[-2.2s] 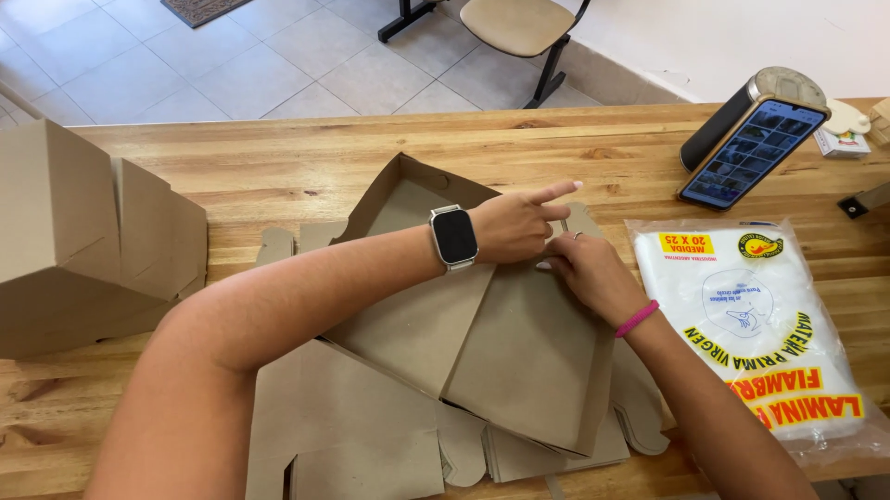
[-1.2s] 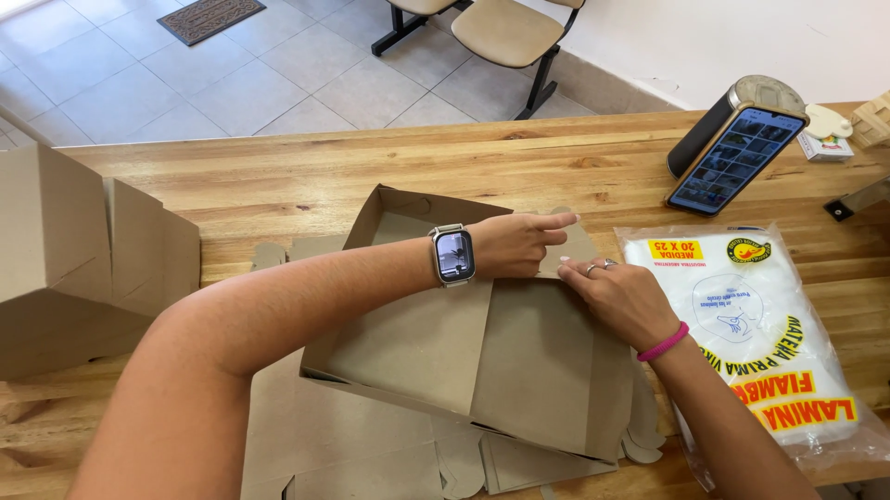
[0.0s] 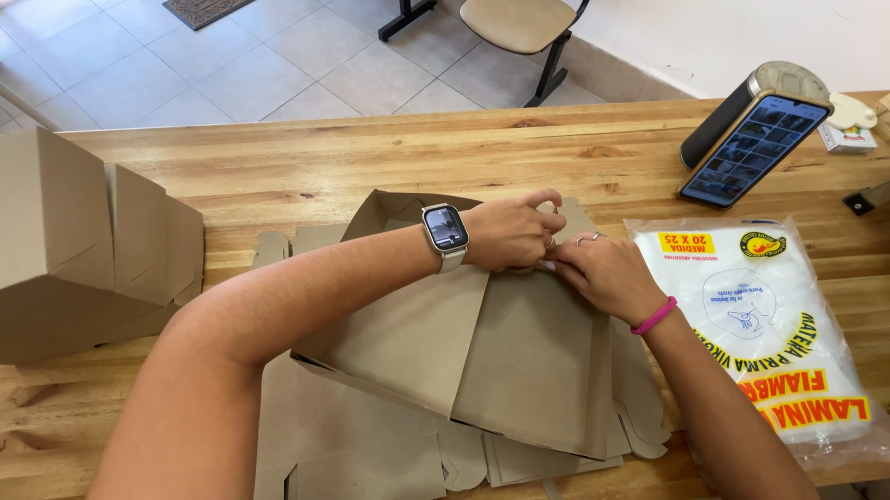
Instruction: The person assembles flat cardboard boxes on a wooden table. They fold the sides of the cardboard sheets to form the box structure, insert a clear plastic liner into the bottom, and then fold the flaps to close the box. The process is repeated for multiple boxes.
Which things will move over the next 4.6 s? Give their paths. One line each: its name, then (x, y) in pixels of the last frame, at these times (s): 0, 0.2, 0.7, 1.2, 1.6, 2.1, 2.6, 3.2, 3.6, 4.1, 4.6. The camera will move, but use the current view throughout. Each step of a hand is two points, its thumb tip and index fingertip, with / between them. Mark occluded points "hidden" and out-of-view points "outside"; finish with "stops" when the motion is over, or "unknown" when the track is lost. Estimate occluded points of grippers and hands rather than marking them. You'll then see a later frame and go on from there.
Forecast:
brown cardboard box with hinged lid: (467, 328) (465, 323) (465, 321) (459, 333) (481, 259) (513, 309) (520, 300) (524, 288) stops
clear plastic liner sheet: hidden hidden hidden hidden hidden hidden hidden (748, 311) (558, 362) (548, 379) (638, 276)
left hand: (523, 247)/(524, 249) (514, 249)/(521, 249) (530, 251)/(517, 251) (497, 235)/(497, 228) (454, 406)/(449, 358) (462, 460)/(509, 437) (527, 424)/(520, 352) (555, 374)/(588, 338) (514, 346)/(471, 243) (494, 310)/(503, 271) (450, 358)/(450, 241)
right hand: (551, 263)/(554, 261) (544, 268)/(551, 266) (547, 266)/(551, 265) (547, 255)/(539, 249) (583, 298)/(582, 286) (730, 315)/(714, 295) (749, 285)/(778, 249) (880, 335)/(887, 345) (592, 278)/(595, 261) (605, 322)/(706, 230) (637, 236)/(619, 217)

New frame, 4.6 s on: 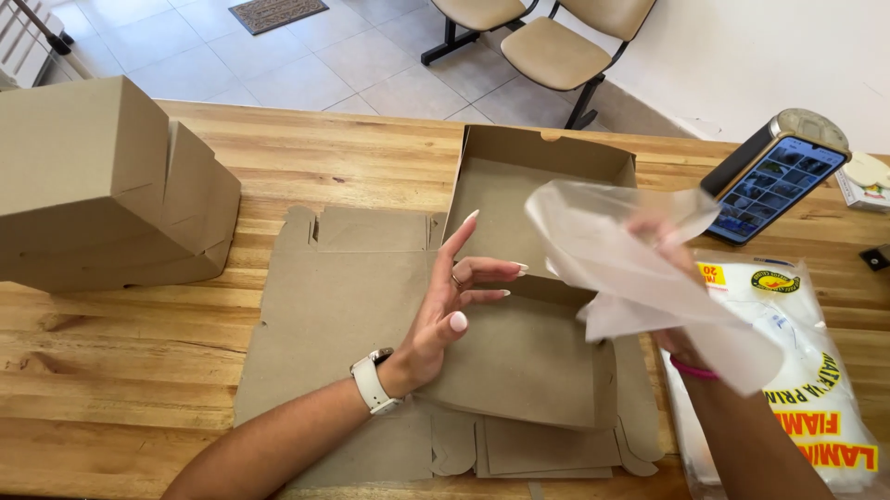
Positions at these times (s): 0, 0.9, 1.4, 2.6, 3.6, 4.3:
brown cardboard box with hinged lid: (535, 285) (535, 285) (535, 285) (535, 285) (531, 274) (527, 319)
clear plastic liner sheet: (647, 278) (567, 316) (537, 320) (524, 336) (525, 352) hidden
left hand: (462, 315)/(473, 221) (500, 312)/(522, 243) (486, 302)/(487, 272) (493, 365)/(520, 334) (473, 342)/(518, 312) (390, 306)/(453, 286)
right hand: (650, 246)/(634, 229) (605, 285)/(634, 256) (616, 326)/(590, 307) (556, 369)/(534, 351) (645, 207)/(644, 204) (632, 317)/(617, 304)

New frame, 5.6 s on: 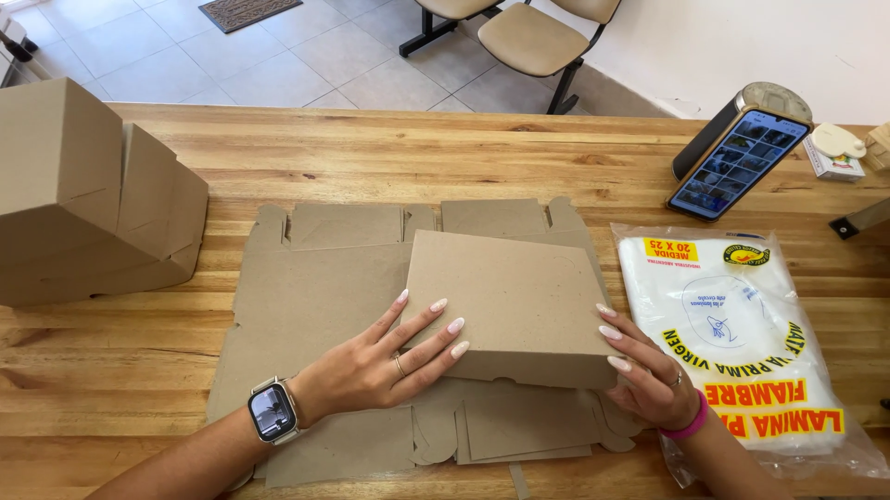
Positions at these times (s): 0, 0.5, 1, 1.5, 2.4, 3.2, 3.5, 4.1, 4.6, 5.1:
brown cardboard box with hinged lid: (506, 306) (504, 304) (502, 297) (500, 296) (495, 293) (493, 295) (493, 294) (504, 285) (456, 293) (397, 298)
left hand: (438, 363)/(462, 348) (480, 396)/(522, 411) (590, 391)/(639, 395) (591, 395)/(643, 394) (499, 306)/(491, 231) (460, 220)/(452, 241) (447, 217)/(440, 199) (438, 352)/(392, 275) (389, 341)/(363, 283) (333, 339)/(315, 290)
right hand: (602, 381)/(617, 365) (600, 375)/(611, 372) (612, 366)/(605, 341) (609, 372)/(596, 348) (487, 305)/(505, 239) (527, 227)/(531, 249) (534, 228)/(540, 212) (577, 363)/(618, 324) (564, 361)/(580, 318) (483, 370)/(511, 301)

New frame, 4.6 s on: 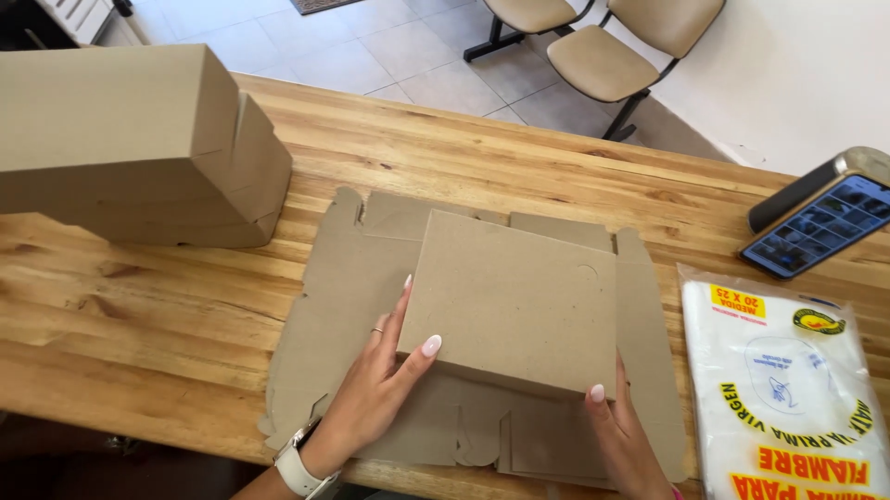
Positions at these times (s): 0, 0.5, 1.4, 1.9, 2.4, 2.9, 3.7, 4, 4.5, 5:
brown cardboard box with hinged lid: (512, 306) (463, 304) (106, 257) stops
flat die-cut cardboard box blank: (452, 389) (452, 389) (452, 389) (452, 389) (381, 292) (385, 294) (369, 302) (388, 298) (370, 287) (380, 281)
left hand: (433, 342)/(407, 281) (378, 333)/(360, 282) (362, 308)/(351, 265) (392, 335)/(370, 303) (300, 332)/(251, 265) (312, 347)/(270, 269) (398, 273)/(365, 231) (405, 241)/(386, 194) (401, 243)/(399, 203) (384, 328)/(387, 271)
right hand: (600, 385)/(614, 343) (518, 383)/(549, 317) (452, 339)/(473, 268) (562, 330)/(588, 283) (591, 331)/(646, 286) (607, 334)/(650, 279) (507, 297)/(537, 273) (515, 273)/(549, 245) (510, 333)/(525, 282) (544, 242)/(584, 210)

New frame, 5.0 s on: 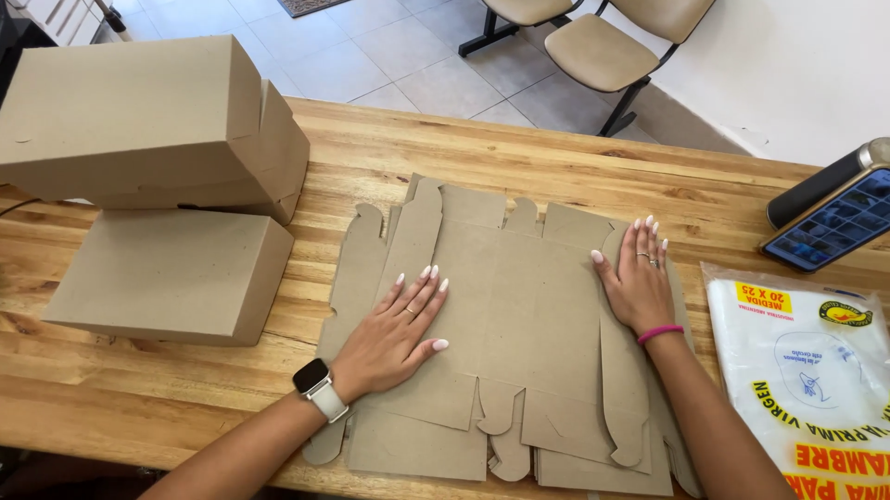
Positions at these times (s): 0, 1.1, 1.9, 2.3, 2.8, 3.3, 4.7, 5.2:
flat die-cut cardboard box blank: (509, 317) (541, 342) (573, 345) (577, 345) (574, 341) (582, 345) (596, 338) (573, 343)
left hand: (447, 343)/(448, 286) (500, 314)/(531, 222) (566, 279)/(597, 249) (556, 265)/(550, 219) (565, 357)/(557, 298) (557, 281)/(588, 244) (635, 423)/(676, 389) (623, 371)/(610, 352)
right hand: (597, 255)/(635, 222) (614, 347)/(632, 309) (581, 359)/(570, 320) (563, 375)/(567, 317) (566, 374)/(565, 320) (564, 373)/(565, 320) (606, 368)/(587, 360) (627, 325)/(657, 295)

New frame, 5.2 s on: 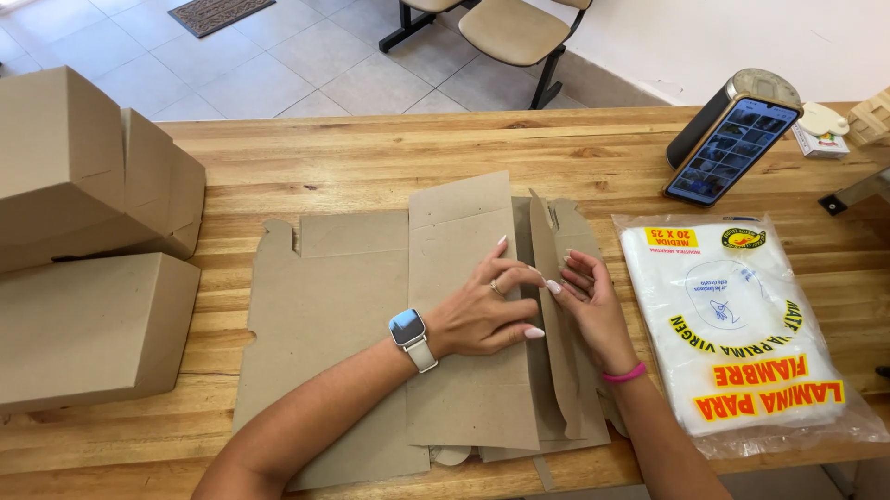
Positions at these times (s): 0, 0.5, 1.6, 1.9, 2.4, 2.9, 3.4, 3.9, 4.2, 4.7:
flat die-cut cardboard box blank: (494, 317) (448, 317) (394, 339) (395, 336) (398, 335) (392, 340) (465, 342) (461, 329) (454, 329) (452, 332)
left hand: (538, 334)/(528, 318) (336, 311)/(339, 237) (373, 340)/(349, 277) (377, 338)/(374, 286) (380, 341)/(377, 288) (333, 311)/(342, 261) (495, 303)/(532, 276) (316, 266)/(295, 193) (301, 256)/(307, 251) (332, 321)/(307, 253)
right hand: (549, 287)/(574, 252) (561, 278)/(583, 224) (378, 301)/(377, 239) (383, 310)/(373, 261) (392, 244)/(392, 199) (515, 304)/(452, 295) (509, 241)/(508, 204) (602, 247)/(596, 184) (625, 260)/(579, 240) (561, 289)/(562, 235)

